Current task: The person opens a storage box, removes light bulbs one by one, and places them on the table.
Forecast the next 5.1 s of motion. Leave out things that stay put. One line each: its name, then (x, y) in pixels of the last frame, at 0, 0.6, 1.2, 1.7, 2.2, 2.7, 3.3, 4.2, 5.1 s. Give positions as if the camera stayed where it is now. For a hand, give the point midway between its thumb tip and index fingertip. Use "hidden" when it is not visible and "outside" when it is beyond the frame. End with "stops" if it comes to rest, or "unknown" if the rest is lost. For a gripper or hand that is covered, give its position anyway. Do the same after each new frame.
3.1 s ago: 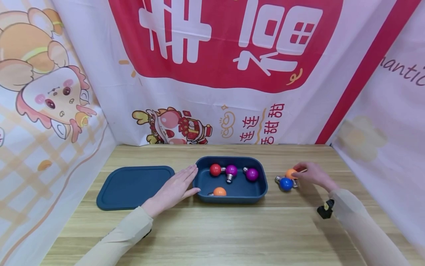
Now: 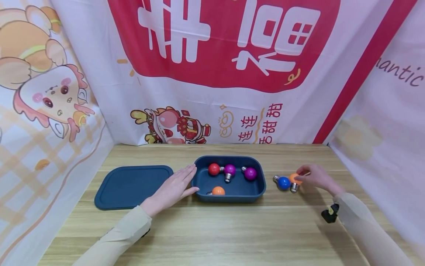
right hand: (291, 177) (293, 175) (286, 166) (272, 164) (260, 164) (249, 166) (245, 169) (244, 175) (240, 177)

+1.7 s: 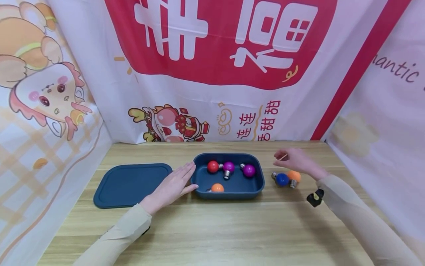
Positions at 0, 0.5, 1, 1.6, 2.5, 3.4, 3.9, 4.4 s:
right hand: (270, 161) (258, 161) (247, 163) (243, 166) (243, 172) (239, 174) (239, 175) (241, 172)

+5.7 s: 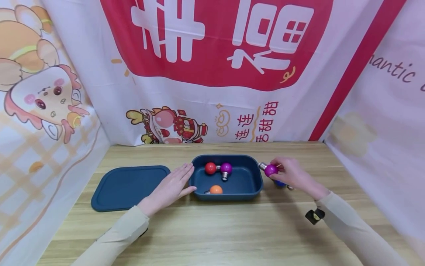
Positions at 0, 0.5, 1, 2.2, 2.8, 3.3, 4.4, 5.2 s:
purple light bulb: (270, 170) (287, 173) (301, 175) (308, 184) stops
right hand: (267, 171) (284, 173) (296, 176) (305, 184) (304, 183) (305, 184) (296, 169) (270, 162)

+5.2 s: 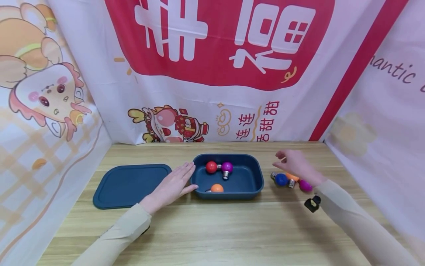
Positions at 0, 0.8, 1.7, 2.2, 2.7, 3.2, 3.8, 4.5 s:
purple light bulb: (227, 168) (227, 168) (227, 168) (226, 168) (226, 170) (226, 173) (232, 171) (242, 167)
right hand: (271, 161) (244, 163) (229, 164) (224, 165) (223, 168) (222, 172) (228, 169) (238, 166)

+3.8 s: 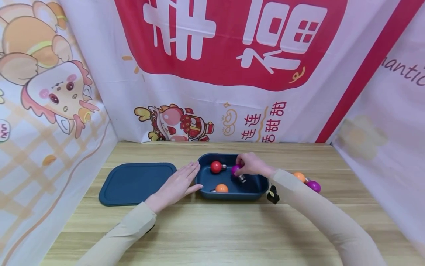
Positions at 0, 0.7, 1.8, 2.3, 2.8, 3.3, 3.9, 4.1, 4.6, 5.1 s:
purple light bulb: (237, 171) (248, 167) (279, 157) (297, 159) (311, 166) (320, 171) (322, 177) (322, 178) (319, 178) (319, 178)
right hand: (233, 170) (243, 167) (272, 156) (291, 157) (305, 165) (314, 169) (317, 177) stops

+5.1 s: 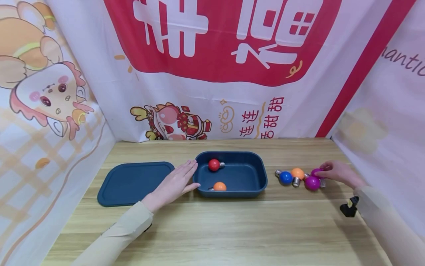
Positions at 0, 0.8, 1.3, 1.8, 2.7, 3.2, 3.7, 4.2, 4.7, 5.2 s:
right hand: (314, 172) (315, 170) (313, 166) (305, 163) (281, 160) (268, 161) (251, 167) (238, 177) (224, 181) (216, 183)

